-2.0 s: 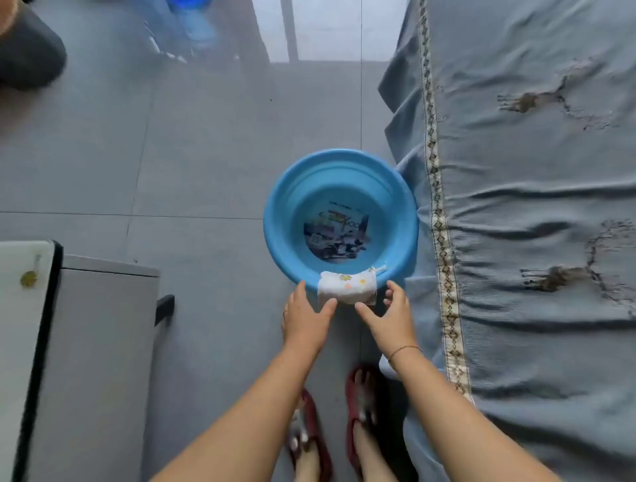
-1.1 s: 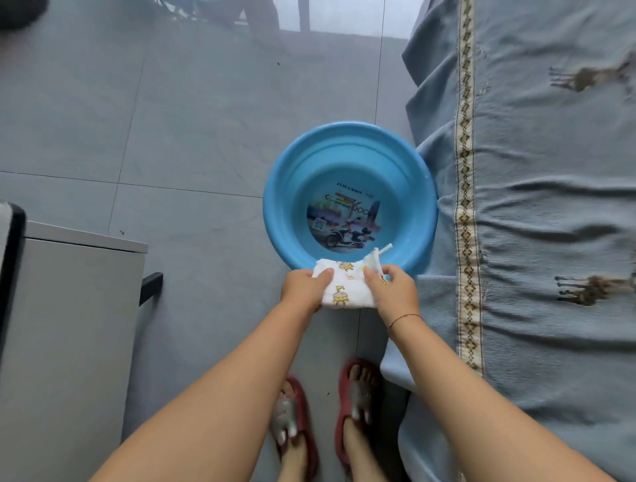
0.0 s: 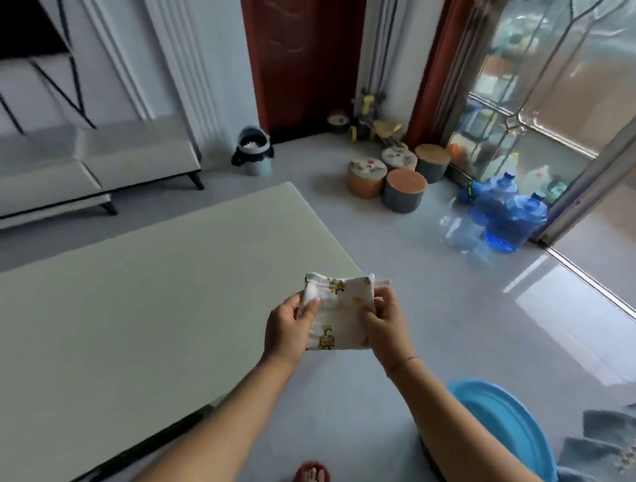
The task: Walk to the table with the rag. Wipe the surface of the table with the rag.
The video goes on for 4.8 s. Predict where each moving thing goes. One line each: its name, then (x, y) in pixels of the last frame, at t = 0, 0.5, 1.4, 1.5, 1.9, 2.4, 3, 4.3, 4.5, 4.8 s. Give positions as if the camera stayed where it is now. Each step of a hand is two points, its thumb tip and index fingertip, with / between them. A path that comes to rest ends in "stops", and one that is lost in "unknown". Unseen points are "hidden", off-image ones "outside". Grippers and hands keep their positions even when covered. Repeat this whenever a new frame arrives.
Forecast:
white patterned rag: (339, 312) outside outside outside outside outside outside outside outside outside
left hand: (318, 298)/(321, 299) outside outside outside outside outside outside outside outside outside
right hand: (366, 316)/(362, 304) (47, 381)/(26, 377) outside outside outside outside outside outside outside outside

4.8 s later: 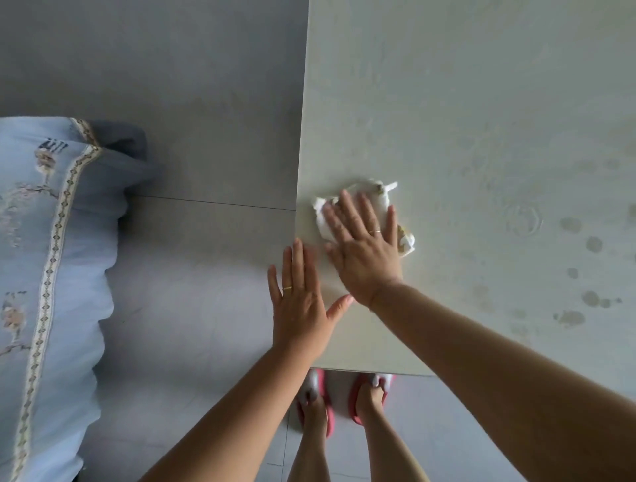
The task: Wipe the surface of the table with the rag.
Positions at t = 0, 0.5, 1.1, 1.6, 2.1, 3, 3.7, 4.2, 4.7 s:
white patterned rag: (362, 223) (356, 199) (355, 165) (367, 135) (397, 74) (403, 25) (340, 47) (345, 37) (355, 2)
left hand: (349, 292)/(307, 253) (347, 296)/(305, 260) (346, 296)/(304, 262) (344, 286)/(303, 257) (360, 171)/(323, 142) (361, 139)/(330, 107) (358, 150)/(329, 115) stops
right hand: (329, 238)/(329, 201) (329, 218)/(325, 181) (336, 187)/(323, 156) (349, 158)/(334, 128) (371, 89)/(368, 55) (375, 37)/(377, 2) (320, 71)/(309, 38) (329, 62)/(316, 31) (337, 27)/outside

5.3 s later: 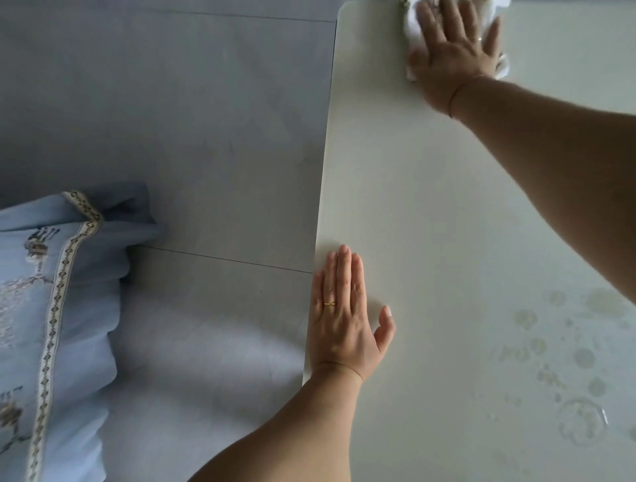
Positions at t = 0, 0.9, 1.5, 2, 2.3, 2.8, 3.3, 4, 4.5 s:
white patterned rag: (455, 38) (425, 36) (580, 67) (561, 123) (473, 171) (498, 204) (530, 200) (455, 293) (454, 336)
left hand: (378, 305)/(348, 255) (403, 215)/(368, 169) (401, 214)/(366, 168) (402, 215)/(365, 169) (403, 215)/(366, 168) (401, 215)/(367, 168) (411, 310)/(382, 259) (408, 312)/(383, 260) (402, 315)/(382, 262)
right hand: (417, 49)/(427, 5) (390, 53)/(389, 11) (537, 72)/(554, 28) (520, 128)/(536, 86) (436, 194)/(443, 149) (463, 210)/(467, 175) (492, 195)/(527, 156) (427, 311)/(428, 266) (423, 354)/(422, 311)

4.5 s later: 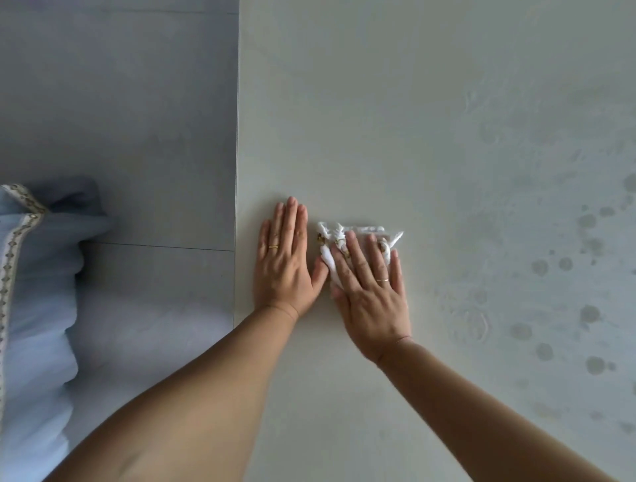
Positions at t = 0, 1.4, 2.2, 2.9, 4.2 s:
white patterned rag: (360, 264) (372, 355) (428, 408) (346, 472) (461, 466)
left hand: (316, 253)/(297, 208) (324, 359)/(316, 315) (313, 362)/(316, 317) (296, 434)/(284, 385) (405, 407)/(391, 357)
right hand: (335, 283)/(332, 246) (343, 363)/(352, 322) (403, 413)/(417, 375) outside/(318, 453) (425, 462)/(442, 423)

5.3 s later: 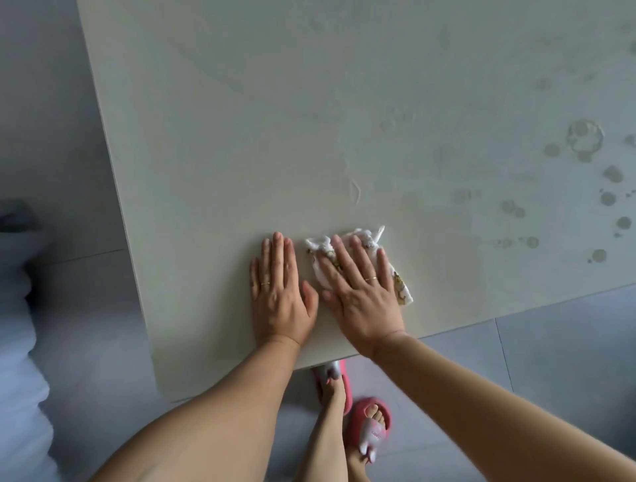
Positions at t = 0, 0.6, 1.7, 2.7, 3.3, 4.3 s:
white patterned rag: (356, 271) (373, 236) (421, 126) (398, 77) (316, 93) (310, 46)
left hand: (301, 285)/(284, 242) (302, 283)/(284, 244) (298, 242)/(279, 209) (305, 147)/(288, 113) (307, 146)/(287, 123) (303, 151)/(285, 119)
right hand: (325, 288)/(321, 254) (351, 258)/(338, 222) (391, 134)/(395, 100) (369, 85)/(378, 49) (293, 109)/(283, 79) (298, 76)/(276, 42)

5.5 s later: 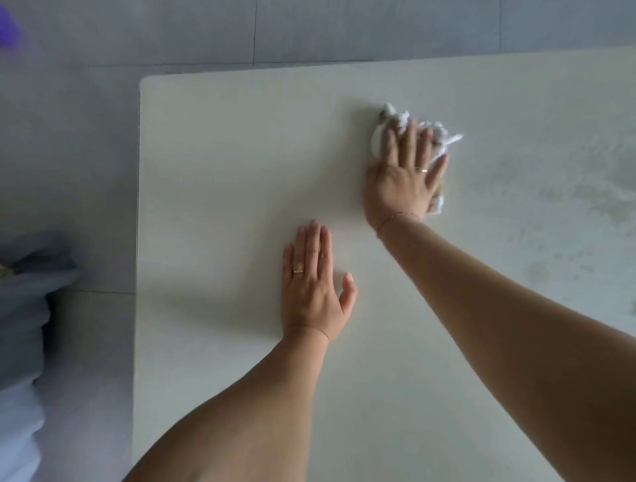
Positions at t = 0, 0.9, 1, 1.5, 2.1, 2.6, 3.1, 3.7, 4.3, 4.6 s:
white patterned rag: (408, 158) (408, 89) (397, 89) (501, 87) (524, 136) (557, 187) (562, 227) (546, 293) (479, 363) (592, 373)
left hand: (343, 273)/(319, 230) (342, 275)/(319, 231) (342, 276)/(318, 232) (341, 275)/(319, 232) (339, 273)/(318, 231) (339, 271)/(318, 231) (339, 272)/(319, 229) (416, 370)/(397, 323) (421, 378)/(399, 332) (416, 381)/(400, 333)
right hand: (376, 164)/(391, 122) (379, 92)/(395, 54) (362, 90)/(378, 54) (467, 88)/(488, 54) (488, 135)/(512, 103) (525, 185)/(550, 153) (530, 224)/(553, 192) (505, 293)/(536, 260) (447, 377)/(455, 333) (559, 370)/(579, 334)

